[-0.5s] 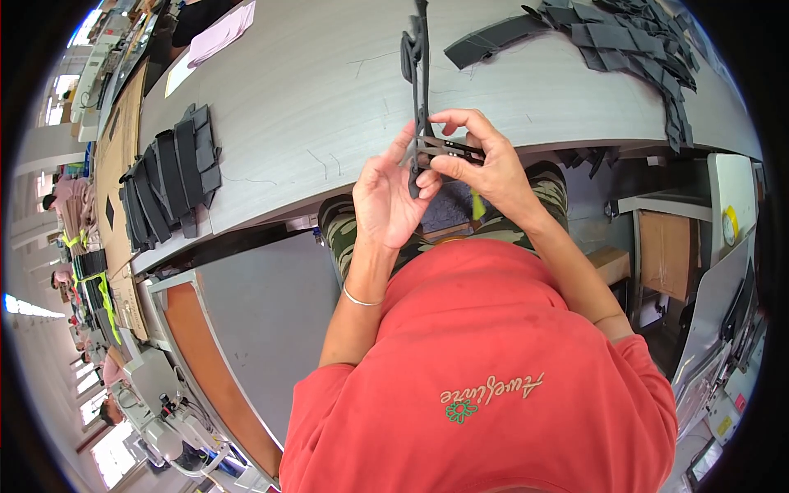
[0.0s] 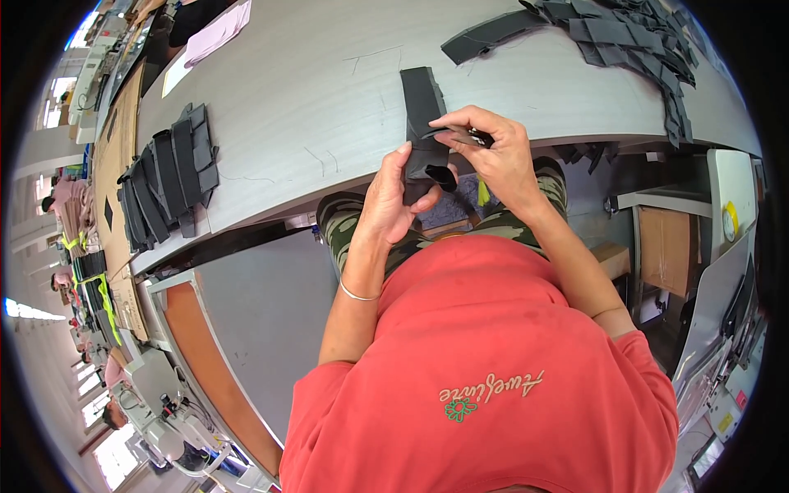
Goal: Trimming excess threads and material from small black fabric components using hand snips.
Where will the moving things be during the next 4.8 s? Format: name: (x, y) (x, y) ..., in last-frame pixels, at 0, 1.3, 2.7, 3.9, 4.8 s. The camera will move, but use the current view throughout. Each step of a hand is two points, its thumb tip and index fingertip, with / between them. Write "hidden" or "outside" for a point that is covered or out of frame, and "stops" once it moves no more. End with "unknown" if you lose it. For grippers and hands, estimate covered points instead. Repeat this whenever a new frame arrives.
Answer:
folded black fabric strip: (425, 127) (403, 121) (416, 109) (413, 113) (416, 120)
black thread snips with yellow-green cord: (466, 137) (480, 121) (482, 161) (455, 174) (471, 168)
left hand: (402, 143)/(438, 152) (378, 145)/(428, 150) (452, 142)/(427, 105) (411, 120)/(426, 120) (407, 121)/(423, 122)
right hand: (442, 140)/(435, 124) (450, 124)/(443, 124) (473, 167)/(465, 155) (463, 178)/(464, 171) (476, 172)/(473, 160)

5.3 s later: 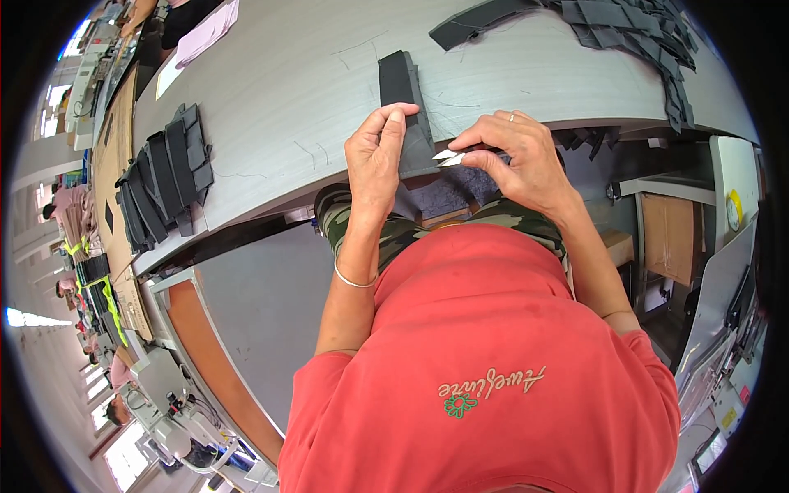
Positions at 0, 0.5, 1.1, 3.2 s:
folded black fabric strip: (407, 108) (408, 109) (407, 107) (391, 131)
black thread snips with yellow-green cord: (462, 155) (484, 133) (526, 90) (444, 142)
left hand: (399, 113)/(415, 112) (398, 113)/(414, 112) (422, 165)/(388, 95) (381, 130)/(372, 118)
right hand: (465, 158)/(463, 148) (465, 143)/(461, 129) (494, 98)/(497, 76) (449, 143)/(440, 131)

